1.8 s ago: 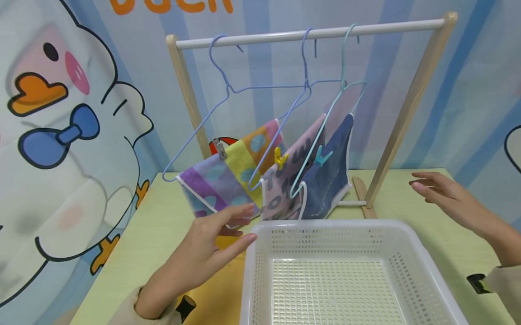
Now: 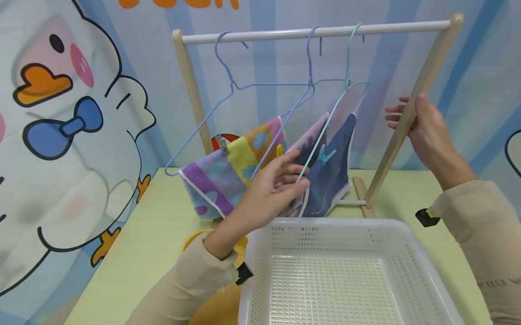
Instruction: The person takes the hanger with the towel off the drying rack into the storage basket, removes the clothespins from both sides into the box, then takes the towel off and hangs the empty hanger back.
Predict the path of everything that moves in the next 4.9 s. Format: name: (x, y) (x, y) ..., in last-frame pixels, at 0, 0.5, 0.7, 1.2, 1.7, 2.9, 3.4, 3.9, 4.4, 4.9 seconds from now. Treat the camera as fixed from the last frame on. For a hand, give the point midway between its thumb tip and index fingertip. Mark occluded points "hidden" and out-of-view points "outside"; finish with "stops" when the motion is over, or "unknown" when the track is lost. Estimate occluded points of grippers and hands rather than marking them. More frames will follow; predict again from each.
mint green wire hanger: (335, 108) (335, 109) (335, 108) (336, 106) (336, 104) (331, 86) (334, 84) (328, 80) (325, 79) (329, 75)
dark blue towel: (330, 178) (331, 177) (330, 177) (332, 176) (330, 177) (325, 169) (327, 170) (319, 174) (313, 175) (316, 182)
teal clothespin: (325, 156) (325, 156) (325, 156) (323, 156) (320, 156) (313, 148) (313, 150) (299, 157) (290, 160) (287, 163)
left hand: (300, 166) (306, 162) (307, 159) (307, 156) (303, 153) (292, 149) (286, 153) (269, 156) (256, 161) (248, 165)
right hand: (396, 101) (400, 101) (401, 103) (402, 105) (403, 106) (402, 105) (401, 105) (399, 105) (413, 99) (434, 110)

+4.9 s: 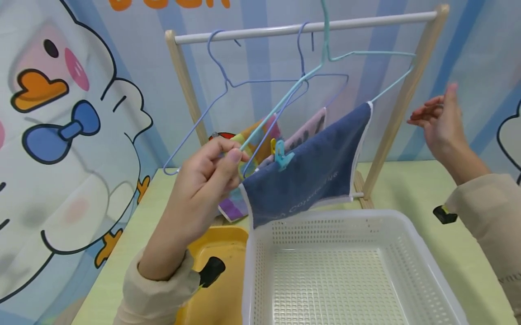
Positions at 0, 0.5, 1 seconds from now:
mint green wire hanger: (318, 70) (336, 81) (351, 107)
dark blue towel: (309, 173) (321, 197) (320, 209)
teal clothespin: (282, 156) (289, 171) (293, 187)
left hand: (244, 160) (246, 169) (252, 181)
right hand: (425, 100) (418, 122) (401, 165)

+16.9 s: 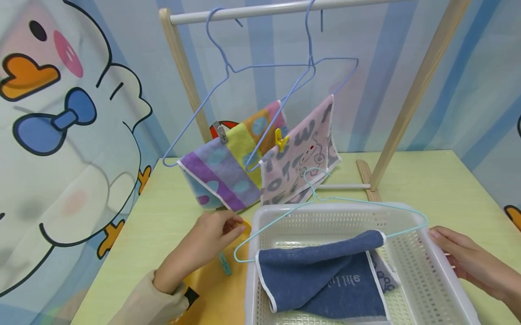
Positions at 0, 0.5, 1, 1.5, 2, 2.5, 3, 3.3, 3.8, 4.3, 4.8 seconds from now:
dark blue towel: (324, 278) (324, 278) (324, 278) (324, 278) (324, 278) (323, 279) (323, 279) (323, 278) (324, 273) (328, 265) (331, 256)
left hand: (246, 222) (259, 219) (266, 214) (273, 212) (278, 215) (278, 217) (274, 218) (276, 215) (277, 211) stops

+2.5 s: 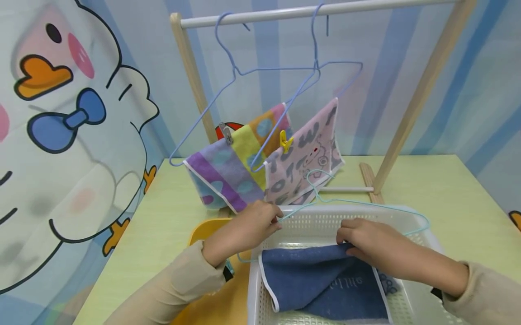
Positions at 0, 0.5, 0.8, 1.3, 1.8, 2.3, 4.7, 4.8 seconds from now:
mint green wire hanger: (318, 200) (318, 199) (320, 196) (320, 195) (322, 198) (328, 196) (338, 182) (338, 182)
dark blue towel: (326, 280) (326, 280) (326, 279) (327, 274) (331, 266) (334, 256) hidden hidden
left hand: (282, 217) (278, 219) (280, 215) (280, 212) (281, 213) (282, 210) (287, 205) (287, 205)
right hand: (335, 244) (337, 242) (338, 239) (340, 231) (349, 223) (355, 217) unknown

